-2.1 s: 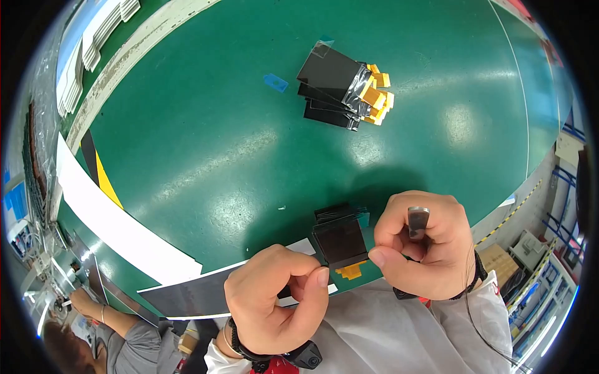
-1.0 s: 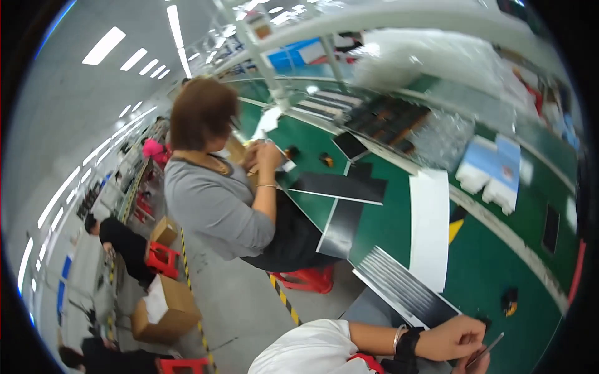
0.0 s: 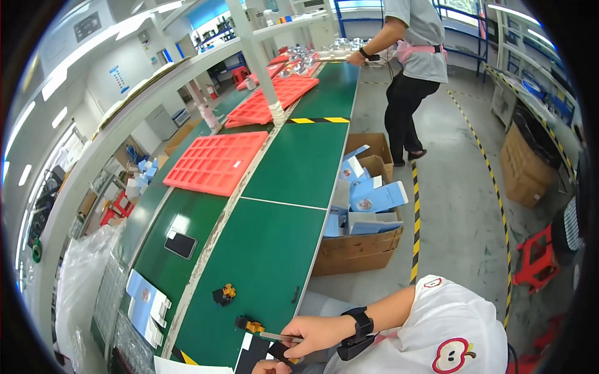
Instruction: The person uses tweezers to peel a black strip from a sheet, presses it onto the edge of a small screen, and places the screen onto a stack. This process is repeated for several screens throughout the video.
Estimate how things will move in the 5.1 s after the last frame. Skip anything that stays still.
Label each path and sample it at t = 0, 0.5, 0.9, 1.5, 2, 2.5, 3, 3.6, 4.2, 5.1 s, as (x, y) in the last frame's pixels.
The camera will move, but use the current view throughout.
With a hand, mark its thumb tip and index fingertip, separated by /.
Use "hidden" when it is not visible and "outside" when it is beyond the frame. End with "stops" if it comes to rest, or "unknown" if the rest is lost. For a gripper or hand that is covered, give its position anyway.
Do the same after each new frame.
metal tweezers: (281, 338) (285, 341) (279, 340) (281, 321) (367, 191) (395, 199) (393, 206) (394, 241) (369, 213) (285, 310)
small screen with orange ribbon cable: (280, 352) (276, 358) (267, 357) (266, 338) (320, 208) (342, 206) (337, 217) (327, 212) (320, 216) (250, 324)
black adhesive strip: hidden hidden hidden hidden (316, 226) (339, 223) hidden hidden hidden hidden
left hand: (283, 363)/(284, 367) (283, 367)/(283, 372) (264, 366)/(263, 372) (274, 345)/(269, 346) (300, 249)/(299, 235) (321, 242)/(322, 224) (334, 236)/(328, 234) (331, 228)/(318, 235) (323, 235)/(312, 239) (262, 328)/(266, 322)
right hand: (286, 356)/(297, 351) (286, 358)/(296, 353) (278, 357)/(287, 353) (277, 339)/(283, 334) (332, 222)/(344, 218) (351, 219)/(364, 215) (349, 232)/(360, 226) (356, 221)/(359, 210) (338, 230)/(342, 232) (267, 321)/(268, 318)

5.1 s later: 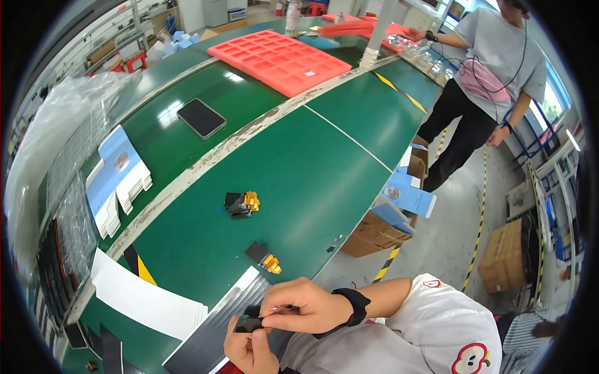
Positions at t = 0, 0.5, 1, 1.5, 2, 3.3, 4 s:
metal tweezers: (285, 310) (431, 77) (338, 81) (424, 147) (382, 225) (311, 258) (328, 257)
small screen with orange ribbon cable: (250, 324) (396, 90) (325, 102) stops
black adhesive strip: hidden hidden hidden hidden hidden (266, 278) (282, 298)
left hand: (263, 328)/(266, 322) outside/(451, 370) (281, 338)/(275, 328) (296, 285)/(298, 265) (303, 281)/(295, 259) (265, 296)/(251, 273) (265, 310)/(252, 283)
right hand: (267, 322)/(269, 319) (413, 91)/(411, 96) (334, 94)/(345, 101) (418, 144)/(401, 164) (363, 236)/(362, 226) (298, 272)/(292, 261) (323, 275)/(325, 261)

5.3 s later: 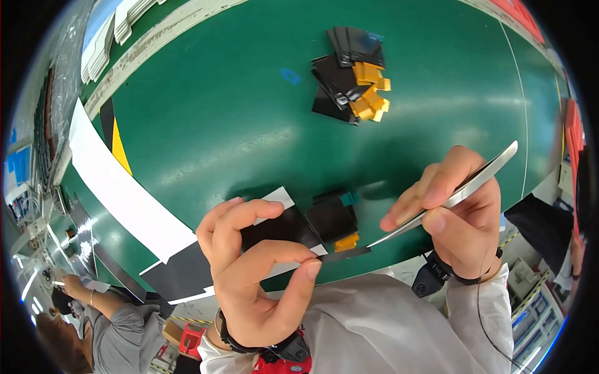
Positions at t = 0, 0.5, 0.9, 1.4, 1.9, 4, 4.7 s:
metal tweezers: (449, 199) (438, 186) (437, 185) (438, 184) (438, 185) (335, 357) (340, 359)
small screen with orange ribbon cable: (333, 218) (333, 218) (333, 218) (333, 218) (333, 218) (294, 337) (296, 338)
black adhesive strip: (344, 254) (352, 249) (351, 248) (350, 246) (350, 246) (291, 344) (293, 343)
left hand: (307, 265)/(302, 262) (314, 267)/(303, 263) (313, 264)/(302, 260) (313, 262)/(300, 259) (312, 262)/(300, 260) (265, 350)/(258, 355) (264, 350)/(258, 356)
right hand: (431, 214)/(437, 194) (424, 199)/(433, 183) (424, 198)/(431, 180) (422, 197)/(431, 181) (421, 197)/(429, 180) (289, 357)/(315, 354) (291, 358)/(314, 354)

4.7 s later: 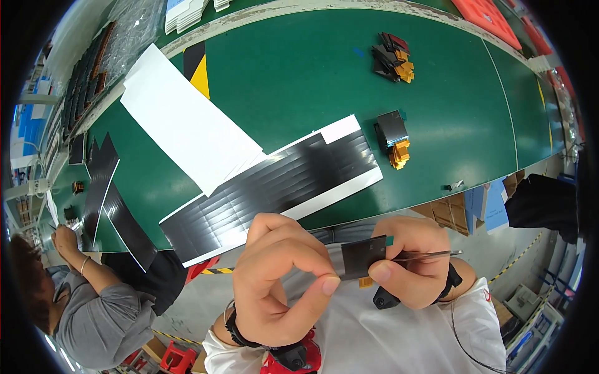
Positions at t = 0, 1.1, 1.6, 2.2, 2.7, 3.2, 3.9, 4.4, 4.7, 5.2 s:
metal tweezers: (421, 256) (426, 252) (426, 251) (422, 251) (417, 229) (400, 224) (422, 211) (421, 195) (348, 208) (295, 227)
small screen with orange ribbon cable: (364, 257) (373, 243) (369, 247) (347, 234) (347, 222) (362, 209) (324, 57) stops
black adhesive strip: (355, 275) (366, 261) hidden hidden hidden hidden hidden hidden hidden hidden
left hand: (328, 277)/(326, 279) (335, 270)/(344, 264) (362, 274)/(352, 269) (349, 253)/(329, 256) (347, 244)/(325, 248) (355, 228)/(341, 233) (305, 74)/(287, 85) (240, 229)/(234, 208) (249, 240)/(235, 217) (252, 246)/(236, 221)
right hand: (367, 272)/(388, 269) (376, 255)/(400, 259) (375, 265)/(389, 262) (378, 239)/(382, 228) (372, 234)/(372, 235) (372, 227)/(376, 228) (414, 208)/(411, 221) (416, 186)/(391, 198) (322, 221)/(323, 208) (274, 237)/(267, 223)

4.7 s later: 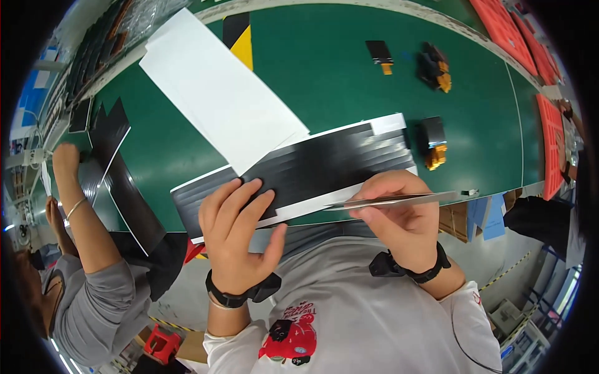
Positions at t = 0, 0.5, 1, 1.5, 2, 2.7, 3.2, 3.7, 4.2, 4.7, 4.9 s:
metal tweezers: (393, 200) (338, 215) (361, 215) (446, 200) (493, 151) (482, 125) (482, 127) (482, 127) (482, 127) (522, 132) (470, 166)
small screen with orange ribbon cable: (432, 131) (432, 131) (432, 131) (432, 131) (432, 131) (432, 131) (432, 131) (432, 131) (432, 131) (431, 133) (456, 162)
black adhesive strip: hidden (272, 216) (274, 240) (352, 230) (435, 180) (436, 165) (440, 151) (433, 166) (432, 166) (412, 177) (429, 208)
left hand: (277, 226)/(268, 200) (280, 232)/(268, 204) (285, 240)/(266, 206) (322, 238)/(322, 233) (411, 188)/(415, 181) (411, 181)/(414, 166) unknown
right hand: (364, 211)/(370, 198) (311, 224)/(308, 209) (342, 231)/(345, 219) (429, 213)/(438, 197) (485, 153)/(486, 148) (472, 131)/(474, 124) (470, 135)/(474, 127) (470, 135)/(475, 127) (469, 136)/(473, 127) (503, 136)/(498, 137) (467, 184)/(465, 188)

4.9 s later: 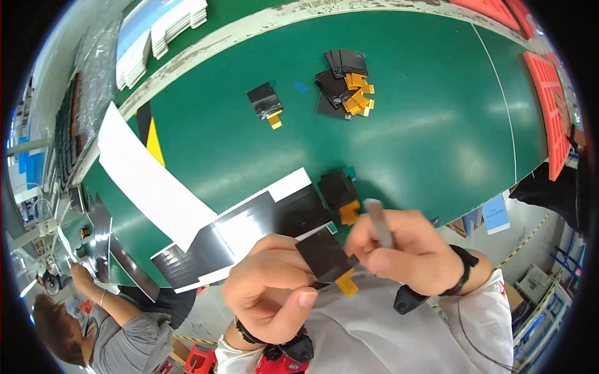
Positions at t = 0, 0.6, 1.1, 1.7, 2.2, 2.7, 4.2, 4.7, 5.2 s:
metal tweezers: (381, 229) (357, 300) (328, 312) (300, 305) (306, 343) (290, 291) (239, 287) (231, 288) (253, 300)
small screen with orange ribbon cable: (324, 254) (291, 318) (262, 316) (243, 313) (224, 302) (228, 293) (244, 113) stops
black adhesive strip: (334, 275) (295, 320) (270, 317) hidden hidden hidden hidden hidden hidden
black adhesive strip: hidden hidden hidden hidden hidden hidden (206, 279) (206, 279) (219, 298)
left hand: (311, 282)/(305, 281) (274, 315)/(265, 319) (252, 322)/(246, 318) (244, 319)/(239, 315) (240, 310)/(230, 313) (244, 301)/(236, 305) (197, 290)/(189, 269) (194, 291)/(183, 267) (194, 305)/(190, 283)
right hand: (366, 260)/(372, 258) (307, 321)/(331, 314) (280, 318)/(297, 314) (265, 317)/(274, 312) (266, 306)/(250, 305) (257, 299)/(262, 300) (232, 293)/(221, 284) (225, 289)/(214, 285) (250, 306)/(246, 298)

